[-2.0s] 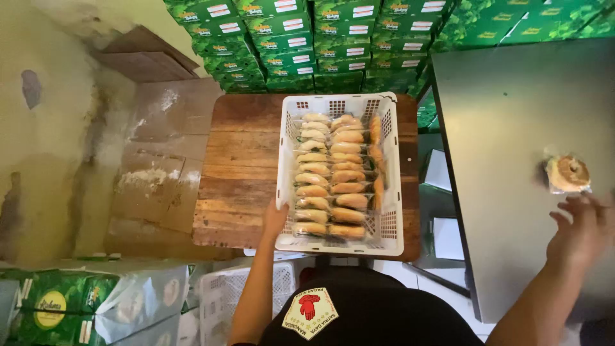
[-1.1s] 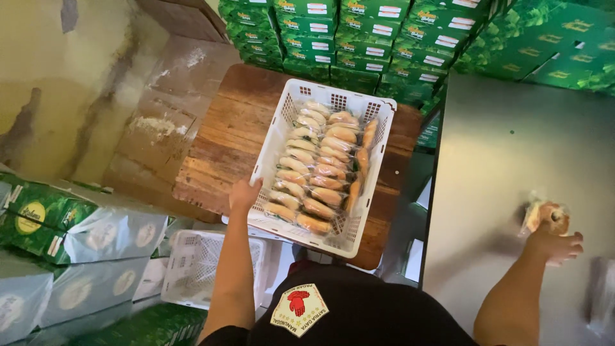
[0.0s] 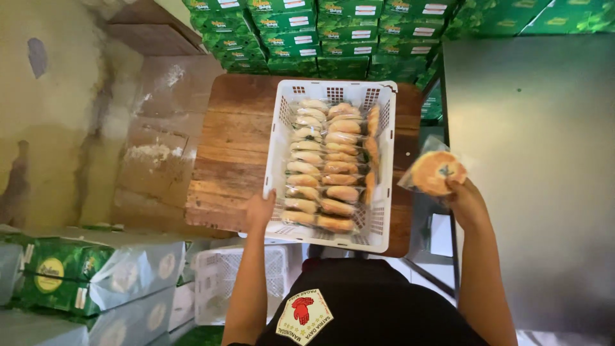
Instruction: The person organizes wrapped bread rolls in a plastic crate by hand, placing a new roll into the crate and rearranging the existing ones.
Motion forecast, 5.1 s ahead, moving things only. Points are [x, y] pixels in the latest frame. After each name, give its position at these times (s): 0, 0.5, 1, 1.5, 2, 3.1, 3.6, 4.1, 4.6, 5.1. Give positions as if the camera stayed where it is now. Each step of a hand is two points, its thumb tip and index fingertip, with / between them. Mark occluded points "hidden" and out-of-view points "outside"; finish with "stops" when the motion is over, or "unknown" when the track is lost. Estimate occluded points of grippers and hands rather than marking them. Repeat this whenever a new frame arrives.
plastic-wrapped round bread roll: [437, 172] [350, 192] [304, 200] [324, 211] [354, 198] [354, 205] [353, 203] [351, 198] [350, 207] [350, 211]
left hand: [273, 190]/[267, 191] [296, 201]/[300, 188] [304, 193]/[303, 196] [321, 224]/[330, 200] [337, 218]/[341, 217] [350, 212]/[365, 195] [353, 214]/[366, 192] [347, 210]/[357, 194] [290, 210]/[298, 202] [286, 210]/[289, 205]
right hand: [448, 178]/[449, 175] [363, 206]/[365, 201] [335, 217]/[350, 207] [330, 233]/[346, 219] [352, 211]/[377, 203] [350, 217]/[367, 212] [350, 215]/[366, 212] [353, 213]/[364, 207] [353, 212]/[354, 205] [362, 173]/[367, 166]

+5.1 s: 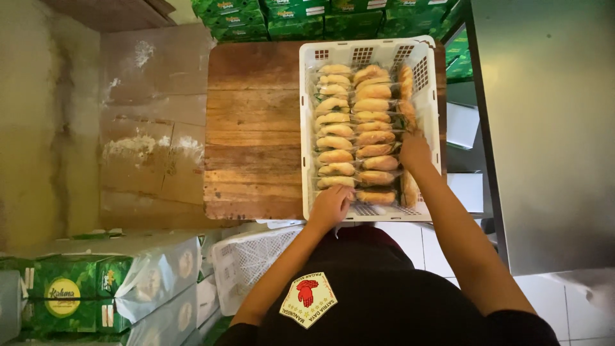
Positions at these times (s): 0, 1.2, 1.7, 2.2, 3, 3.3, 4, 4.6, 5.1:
plastic-wrapped round bread roll: hidden hidden hidden [608, 131] [608, 131] [608, 131] [515, 92] [365, 137] [338, 83]
left hand: [348, 199]/[351, 193] [347, 201]/[351, 192] [347, 203]/[352, 196] [348, 202]/[352, 195] [345, 197]/[348, 189] [340, 194]/[341, 187] [357, 165]/[355, 159] [359, 144]/[343, 131] [322, 151]/[304, 134]
right hand: [407, 147]/[410, 139] outside outside outside [536, 175]/[561, 166] [551, 171]/[587, 159] [550, 106]/[552, 94] [380, 135]/[383, 126] [350, 83]/[356, 73]

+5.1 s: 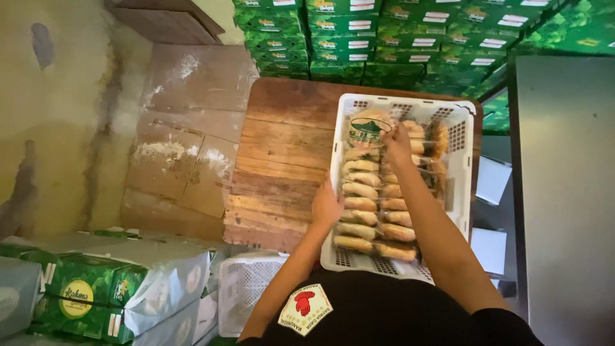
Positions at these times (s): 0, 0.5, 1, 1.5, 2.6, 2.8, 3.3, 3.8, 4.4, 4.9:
plastic-wrapped round bread roll: [370, 129] [370, 114] [370, 108] [368, 112] [367, 114] [367, 114] [367, 114] [365, 113] [413, 100] [416, 109]
right hand: [382, 131]/[389, 122] [384, 118]/[393, 110] [379, 118]/[390, 109] [379, 123]/[387, 117] [396, 190]/[395, 176] [399, 220]/[397, 206] [395, 204]/[394, 197] [387, 116]/[402, 111] [415, 107]/[423, 103] [422, 117]/[436, 107]

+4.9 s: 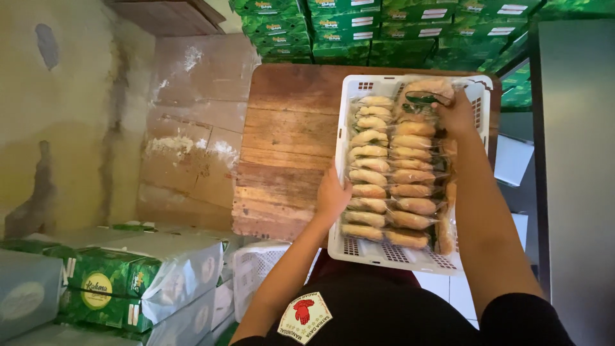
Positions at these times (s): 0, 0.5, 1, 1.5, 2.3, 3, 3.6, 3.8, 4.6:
plastic-wrapped round bread roll: [426, 97] [424, 97] [421, 98] [374, 94] [372, 103] [373, 112] stops
left hand: [347, 182]/[334, 160] [348, 182]/[336, 164] [349, 183]/[336, 168] [349, 181]/[339, 174] [348, 182]/[337, 170] [349, 186]/[337, 168] [379, 212]/[375, 188] stops
right hand: [433, 105]/[448, 94] [434, 110]/[437, 102] [429, 99]/[450, 93] [386, 100]/[392, 99] [361, 136]/[361, 122] [384, 214]/[385, 200] [399, 254]/[397, 246] [397, 252]/[395, 243] outside

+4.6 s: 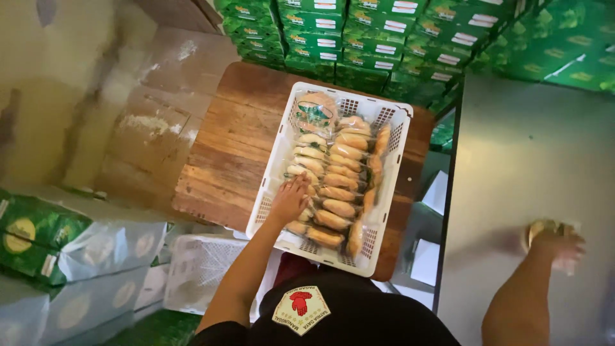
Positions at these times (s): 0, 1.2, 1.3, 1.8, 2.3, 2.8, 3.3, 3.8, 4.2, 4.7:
plastic-wrapped round bread roll: [550, 237] [509, 241] [500, 238] [432, 185] [332, 173] [309, 166] [307, 163] [311, 119] [309, 115] [306, 120]
left hand: [308, 197]/[307, 177] [308, 196]/[308, 180] [307, 196]/[307, 180] [305, 195]/[306, 179] [306, 174]/[310, 153] [299, 167]/[296, 165] [287, 168]/[288, 163] [276, 172]/[271, 166] stops
right hand: [543, 233]/[569, 229] [525, 251]/[528, 249] [517, 248]/[517, 245] [452, 195]/[464, 191] [350, 176]/[370, 161] [336, 178]/[347, 170] [315, 170]/[325, 165] [322, 129]/[330, 123] [314, 126]/[328, 121] [317, 133]/[336, 119]

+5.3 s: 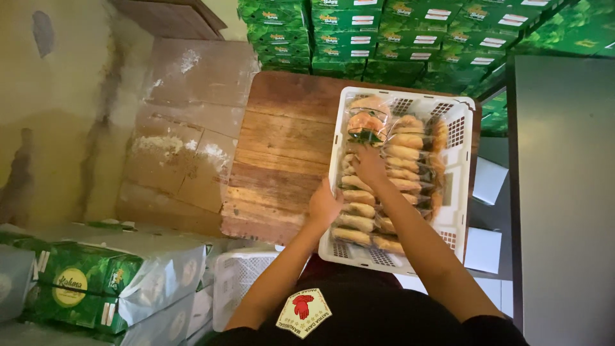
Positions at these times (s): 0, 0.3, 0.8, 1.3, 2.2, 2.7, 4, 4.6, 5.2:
left hand: [340, 191]/[331, 186] [339, 192]/[331, 182] [338, 192]/[330, 180] [337, 192]/[329, 179] [330, 190]/[322, 179] [327, 192]/[318, 182] [331, 192]/[320, 189] [329, 192]/[317, 189] [331, 190]/[320, 197]
right hand: [354, 160]/[353, 150] [356, 155]/[354, 144] [365, 153]/[373, 140] [368, 141]/[389, 127] [373, 152]/[380, 125] [387, 187]/[390, 165] [393, 283]/[394, 268] [391, 277]/[388, 266] [393, 278]/[389, 267]

